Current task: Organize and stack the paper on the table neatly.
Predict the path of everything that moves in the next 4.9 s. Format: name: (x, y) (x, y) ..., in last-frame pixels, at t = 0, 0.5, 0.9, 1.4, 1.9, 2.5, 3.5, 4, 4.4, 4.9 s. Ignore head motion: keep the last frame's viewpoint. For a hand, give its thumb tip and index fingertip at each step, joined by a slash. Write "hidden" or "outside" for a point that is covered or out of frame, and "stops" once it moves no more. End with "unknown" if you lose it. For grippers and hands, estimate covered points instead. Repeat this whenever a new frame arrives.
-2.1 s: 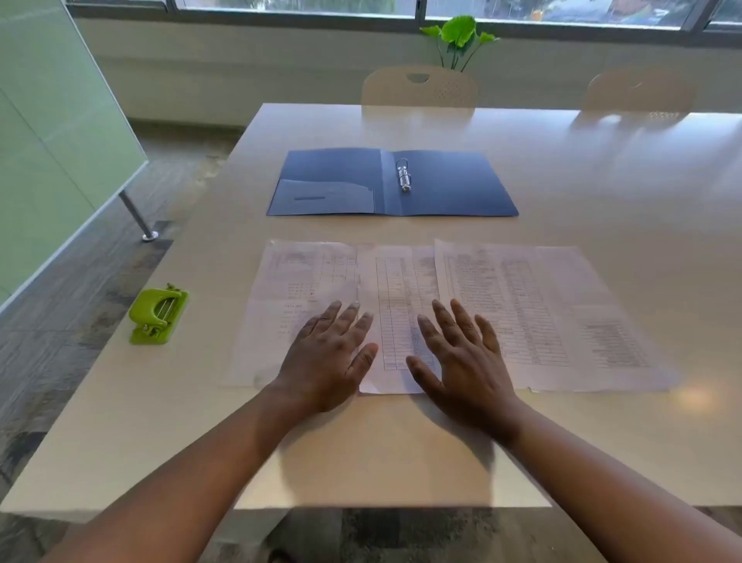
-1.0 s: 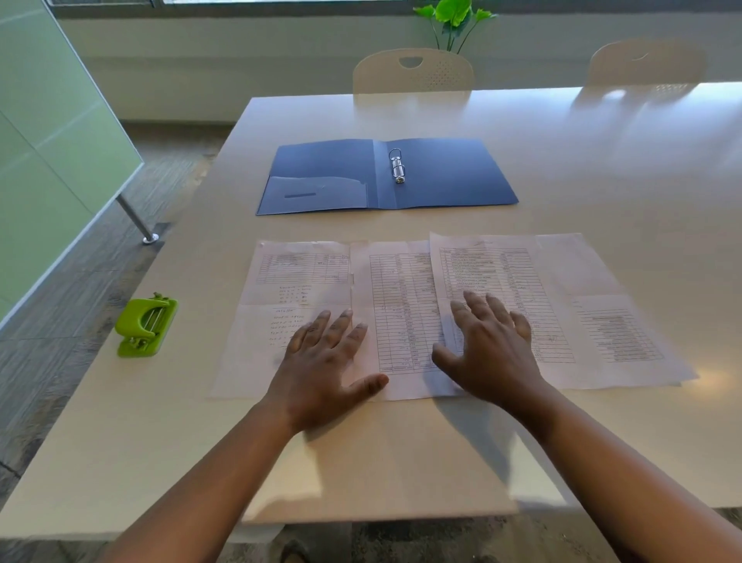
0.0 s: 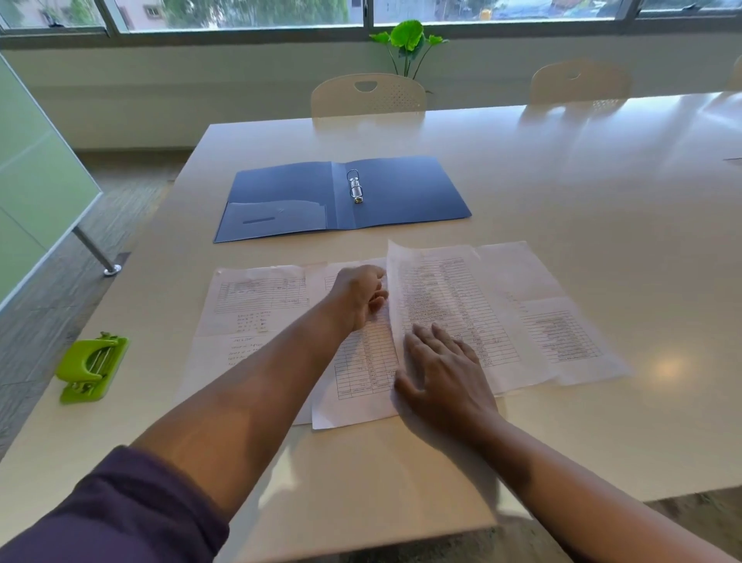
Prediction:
paper sheet with long table: (461, 313) (416, 298) (404, 287) (390, 326) (390, 328) (400, 282) (415, 254) (417, 250) (412, 390) (418, 389)
paper sheet with long table: (366, 348) (366, 348) (366, 348) (366, 348) (302, 348) (287, 284) (143, 393) (229, 312) (319, 320) (329, 322)
left hand: (382, 278)/(389, 285) (371, 249)/(383, 264) (336, 248)/(351, 256) (312, 301)/(298, 289) (313, 303)/(312, 307) (281, 241)/(292, 245) (270, 234)/(280, 220) (309, 198)/(326, 216) (362, 226)/(380, 243) (388, 251)/(398, 200)
right hand: (397, 367)/(409, 325) (434, 317)/(471, 277) (447, 285)/(449, 281) (433, 305)/(431, 295) (432, 312)/(429, 304) (464, 277)/(448, 286) (468, 245)/(453, 247) (454, 245)/(439, 248) (418, 257)/(397, 255) (415, 283)/(398, 260)

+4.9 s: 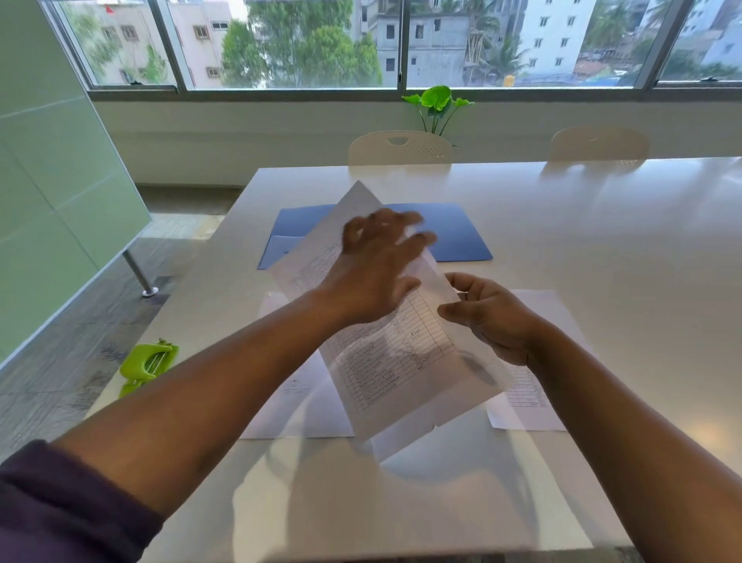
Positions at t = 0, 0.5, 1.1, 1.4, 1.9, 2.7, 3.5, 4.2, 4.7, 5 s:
paper sheet with long table: (438, 412) (435, 219) hidden hidden hidden hidden hidden hidden hidden hidden
paper sheet with long table: (377, 325) (373, 283) (410, 274) (408, 259) (411, 279) (409, 291) (391, 355) (390, 353) (386, 345) (394, 336)
paper sheet with handwritten notes: (299, 383) (299, 383) (299, 383) (299, 383) (299, 383) (299, 383) (292, 364) (291, 355) (291, 335) (344, 340)
left hand: (417, 282)/(428, 239) (360, 271)/(352, 269) (362, 271)/(359, 260) (357, 253)/(350, 243) (359, 253)/(357, 243) (361, 293)/(359, 281) (301, 342)/(249, 331) (295, 344)/(251, 323) (307, 278)/(304, 276) (361, 285)/(373, 288)
right hand: (440, 312)/(425, 291) (458, 290)/(441, 268) (466, 274)/(456, 266) (466, 260)/(458, 251) (452, 282)/(447, 265) (444, 299)/(438, 290) (426, 343)/(423, 342) (427, 346)/(425, 346) (422, 326)/(415, 331) (401, 316)/(393, 316)

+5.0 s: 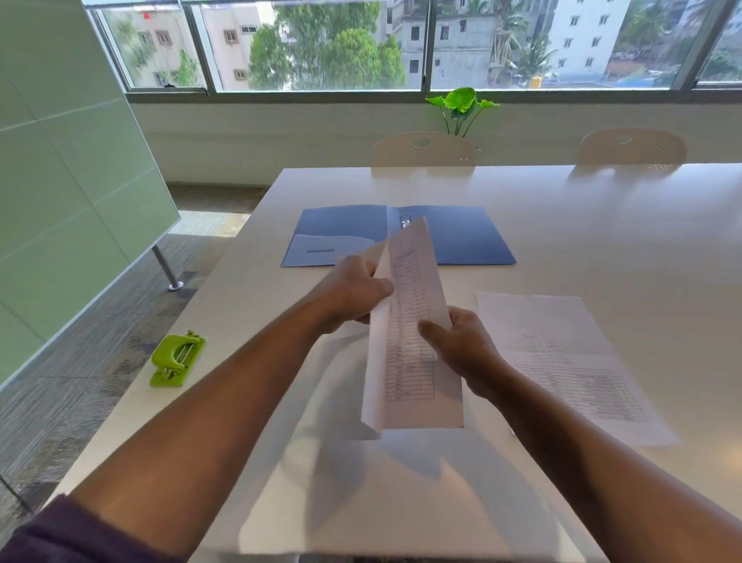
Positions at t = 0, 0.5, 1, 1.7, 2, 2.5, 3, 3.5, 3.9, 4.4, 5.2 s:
paper sheet with long table: (417, 337) (435, 339) (389, 406) hidden hidden hidden hidden hidden hidden hidden hidden
paper sheet with handwritten notes: (377, 337) (370, 356) (400, 308) (405, 323) (406, 291) (415, 273) (415, 279) (416, 302) (411, 334) (415, 340) (416, 339)
left hand: (384, 285)/(396, 289) (409, 290)/(419, 289) (350, 253)/(358, 261) (359, 301)/(356, 298) (354, 277)/(353, 270) (365, 275)/(367, 264) (367, 282)/(367, 270) (369, 301)/(376, 298) (371, 324)/(376, 326) stops
right hand: (423, 318)/(414, 317) (430, 316)/(417, 315) (452, 335)/(447, 329) (473, 287)/(440, 301) (452, 308)/(441, 288) (447, 300)/(444, 278) (444, 308)/(440, 284) (446, 321)/(443, 307) (526, 330)/(549, 315) (555, 360)/(609, 354) (556, 367)/(592, 370)

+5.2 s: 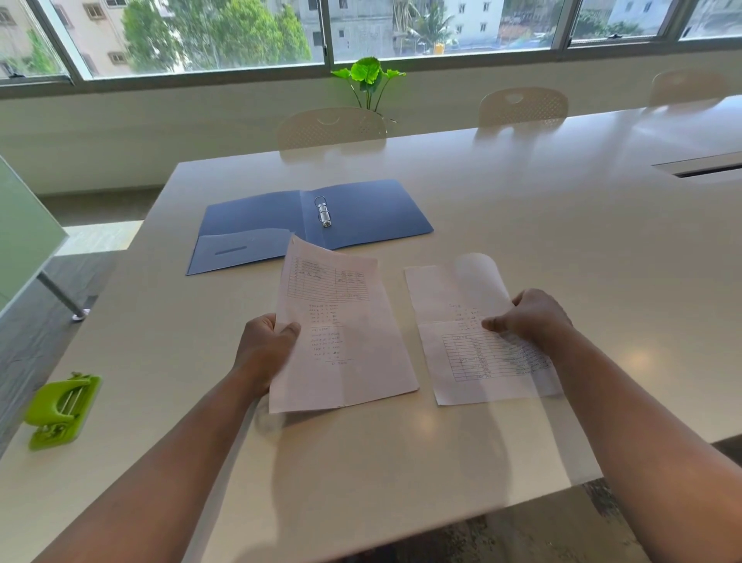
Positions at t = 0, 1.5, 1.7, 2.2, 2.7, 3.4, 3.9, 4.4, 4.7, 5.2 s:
paper sheet with handwritten notes: (339, 329) (330, 326) (327, 327) (332, 326) (285, 390) (314, 312) (301, 290) (302, 291) (297, 270) (307, 246)
paper sheet with short table: (478, 331) (371, 333) (372, 330) (359, 269) (342, 310) (393, 346) (357, 360) (356, 343) (345, 353) (334, 348)
left hand: (295, 322)/(301, 327) (295, 322)/(299, 322) (294, 323)/(298, 324) (294, 322)/(298, 325) (302, 324)/(291, 344) (294, 321)/(299, 322) (293, 322)/(298, 320) (291, 324)/(297, 322) (291, 322)/(298, 321) (284, 322)/(293, 317)
right hand: (477, 326)/(508, 321) (401, 285)/(376, 273) (371, 293)/(369, 279) (390, 203)/(378, 216) (396, 271)/(404, 246) (400, 281)/(380, 288) (327, 323)/(307, 305) (390, 301)/(435, 271) (392, 296)/(421, 271) (385, 294)/(413, 275)

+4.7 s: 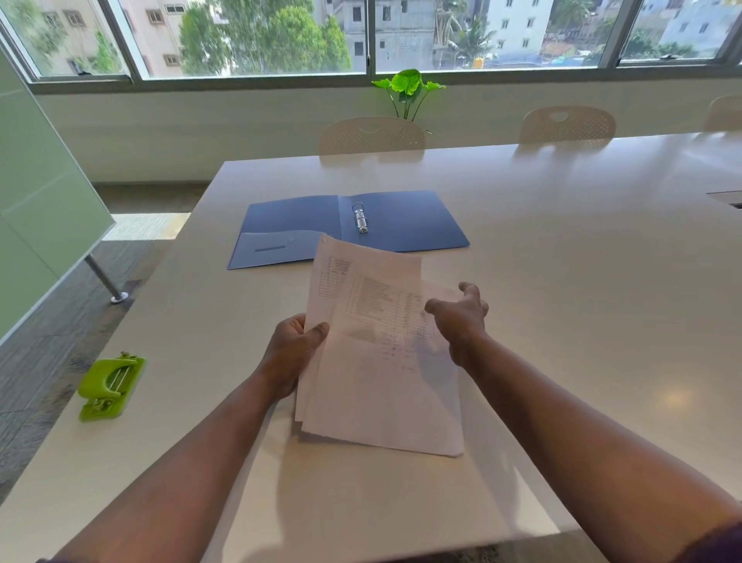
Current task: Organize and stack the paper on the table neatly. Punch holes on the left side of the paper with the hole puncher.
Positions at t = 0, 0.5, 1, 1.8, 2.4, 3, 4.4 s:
paper sheet with handwritten notes: (336, 273) (348, 251) (354, 220) hidden hidden hidden hidden
paper sheet with short table: (385, 360) (377, 353) (373, 325) (368, 268) (368, 266) (368, 268) (352, 329)
left hand: (326, 324)/(333, 323) (319, 323)/(329, 319) (320, 298)/(327, 291) (321, 256)/(322, 248) (342, 283)/(333, 263) (344, 296)/(334, 273) (284, 329)/(275, 323)
right hand: (427, 307)/(457, 284) (420, 304)/(449, 288) (418, 282)/(412, 280) (400, 267)/(400, 254) (400, 293)/(397, 272) (397, 306)/(395, 283) (388, 319)/(378, 317)

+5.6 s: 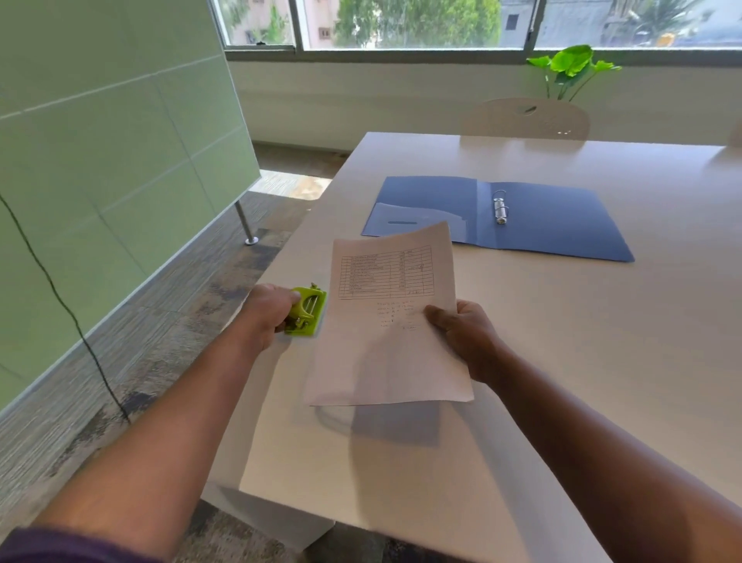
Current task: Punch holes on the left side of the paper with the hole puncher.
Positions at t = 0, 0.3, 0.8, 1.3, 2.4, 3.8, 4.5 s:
paper sheet with short table: (391, 319) (505, 324) (590, 358) (579, 361) (557, 356) stops
green hole punch: (304, 311) (405, 312) (495, 340) (496, 342) (498, 341) (490, 339) (489, 337)
left hand: (302, 297)/(300, 298) (391, 296)/(391, 296) (471, 322)/(471, 325) (473, 323)/(474, 326) (474, 320)/(474, 323) (477, 329)/(454, 333) (473, 330)/(451, 340)
right hand: (435, 309)/(428, 309) (547, 316)/(540, 314) (634, 357)/(626, 352) (619, 354)/(610, 350) (597, 341)/(591, 338) (593, 340)/(590, 336) (589, 340)/(585, 335)

